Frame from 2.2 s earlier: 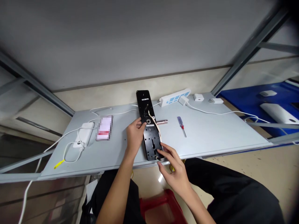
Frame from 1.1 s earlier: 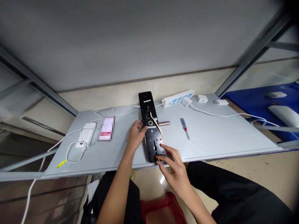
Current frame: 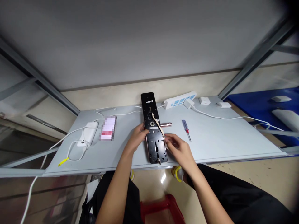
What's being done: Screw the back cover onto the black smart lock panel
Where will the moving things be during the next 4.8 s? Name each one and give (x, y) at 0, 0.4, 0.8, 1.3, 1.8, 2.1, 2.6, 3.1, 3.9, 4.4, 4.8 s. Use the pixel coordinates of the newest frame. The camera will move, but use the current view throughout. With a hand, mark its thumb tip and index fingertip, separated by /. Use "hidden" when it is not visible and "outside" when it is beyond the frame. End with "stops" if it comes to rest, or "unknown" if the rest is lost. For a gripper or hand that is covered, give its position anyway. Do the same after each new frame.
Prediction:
small screwdriver with purple and red handle: (186, 129) (186, 129) (185, 125) (178, 122) (133, 123) (133, 123) (132, 124) (135, 123) (149, 118) (155, 116) (161, 117)
tiny black screw: hidden hidden hidden hidden hidden (136, 134) (136, 133) (136, 133) (145, 130) (146, 124) (149, 126)
left hand: (150, 131)/(152, 126) (150, 132)/(152, 125) (129, 127)/(131, 124) (128, 139)/(129, 139) (126, 136)/(127, 135) (126, 136)/(127, 135) (126, 136)/(127, 135) (134, 137)/(135, 134) (144, 132)/(144, 133) (146, 128)/(146, 128) (149, 129)/(149, 129)
right hand: (166, 141)/(164, 137) (171, 135)/(168, 134) (183, 126)/(184, 123) (176, 120)/(176, 111) (139, 123)/(139, 115) (138, 123)/(138, 116) (138, 124)/(138, 117) (140, 123)/(144, 114) (150, 120)/(157, 110) (161, 115)/(169, 108) (165, 114)/(172, 109)

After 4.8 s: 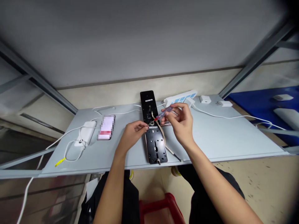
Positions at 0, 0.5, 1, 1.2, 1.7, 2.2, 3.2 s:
small screwdriver with purple and red handle: (161, 116) (165, 120) (169, 124) (169, 124) (170, 124) (165, 140) (154, 157)
tiny black screw: (148, 126) (151, 128) (152, 130) (152, 130) (153, 130) (153, 151) hidden
left hand: (149, 128)/(148, 128) (152, 130)/(151, 130) (150, 133)/(152, 133) (150, 133)/(152, 133) (150, 135)/(152, 132) (142, 133)/(138, 137) (152, 153)/(150, 144)
right hand: (165, 113)/(172, 108) (170, 118)/(175, 113) (174, 122)/(177, 119) (175, 122)/(178, 118) (176, 122)/(179, 118) (169, 138)/(171, 131) (156, 159)/(157, 148)

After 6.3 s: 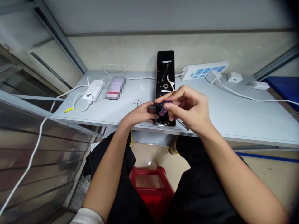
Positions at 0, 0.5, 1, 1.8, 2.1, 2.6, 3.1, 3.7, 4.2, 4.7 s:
small screwdriver with purple and red handle: (164, 111) (163, 112) (153, 117) (173, 107) (169, 108) (166, 113) stops
right hand: (163, 105)/(169, 104) (159, 109)/(171, 106) (156, 106)/(155, 112) (177, 101)/(179, 93) (172, 104)/(173, 97) (169, 110)/(167, 106) (163, 112)/(167, 108) (163, 113)/(168, 106) (165, 110)/(170, 101) (163, 108)/(171, 103)

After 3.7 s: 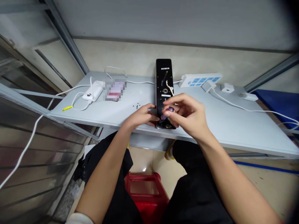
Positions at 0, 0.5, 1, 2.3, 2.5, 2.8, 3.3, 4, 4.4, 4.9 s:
small screwdriver with purple and red handle: (165, 116) (166, 115) (166, 114) (153, 109) (149, 105) (148, 104) (148, 105) (152, 105) (153, 105) (155, 104)
tiny black screw: hidden hidden hidden hidden hidden (139, 109) (139, 110) (143, 110) stops
left hand: (160, 119)/(159, 111) (159, 118)/(159, 110) (159, 118)/(158, 110) (133, 99)/(131, 100) (129, 94)/(126, 101) (129, 96)/(129, 102) unknown
right hand: (162, 115)/(168, 108) (164, 112)/(169, 104) (162, 110)/(170, 106) (152, 109)/(154, 106) (149, 105)/(151, 102) (149, 103)/(151, 101) (150, 103)/(152, 101) (153, 103)/(155, 100) (154, 102)/(157, 99) (156, 100)/(159, 98)

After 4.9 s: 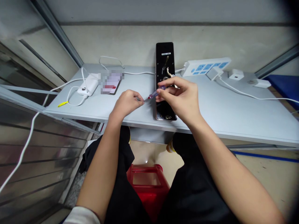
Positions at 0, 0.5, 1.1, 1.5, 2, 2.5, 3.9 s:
small screwdriver with purple and red handle: (154, 95) (155, 94) (158, 94) (158, 94) (167, 86) (175, 80) (184, 79)
tiny black screw: (143, 102) (143, 101) (145, 102) (144, 103) (149, 97) (154, 89) (161, 90)
left hand: (143, 104)/(143, 103) (140, 103)/(143, 102) (139, 105)/(143, 106) (139, 106)/(143, 105) (147, 101)/(146, 99) (156, 93)/(148, 92) (151, 100)/(151, 92)
right hand: (155, 90)/(159, 88) (157, 89)/(162, 87) (161, 88)/(164, 86) (159, 89)/(163, 87) (176, 77)/(181, 71) (192, 68)/(196, 67) (203, 67)/(208, 68)

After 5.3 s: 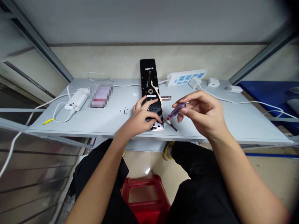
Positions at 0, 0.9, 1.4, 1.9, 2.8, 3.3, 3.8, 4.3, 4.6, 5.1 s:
left hand: (152, 120)/(161, 124) (153, 120)/(160, 122) (152, 120)/(160, 123) (151, 120)/(161, 123) (151, 120)/(161, 124) (157, 123)/(161, 123) (158, 123)/(161, 124) (160, 123)/(162, 124) (159, 123)/(162, 123) (157, 122)/(162, 123)
right hand: (178, 111)/(182, 104) (178, 113)/(183, 105) (178, 113)/(183, 105) (179, 113)/(184, 105) (177, 115)/(184, 107) (171, 121)/(182, 110) (171, 117)/(179, 107) (172, 118)/(174, 109) (173, 123)/(177, 115) (175, 120)/(175, 113)

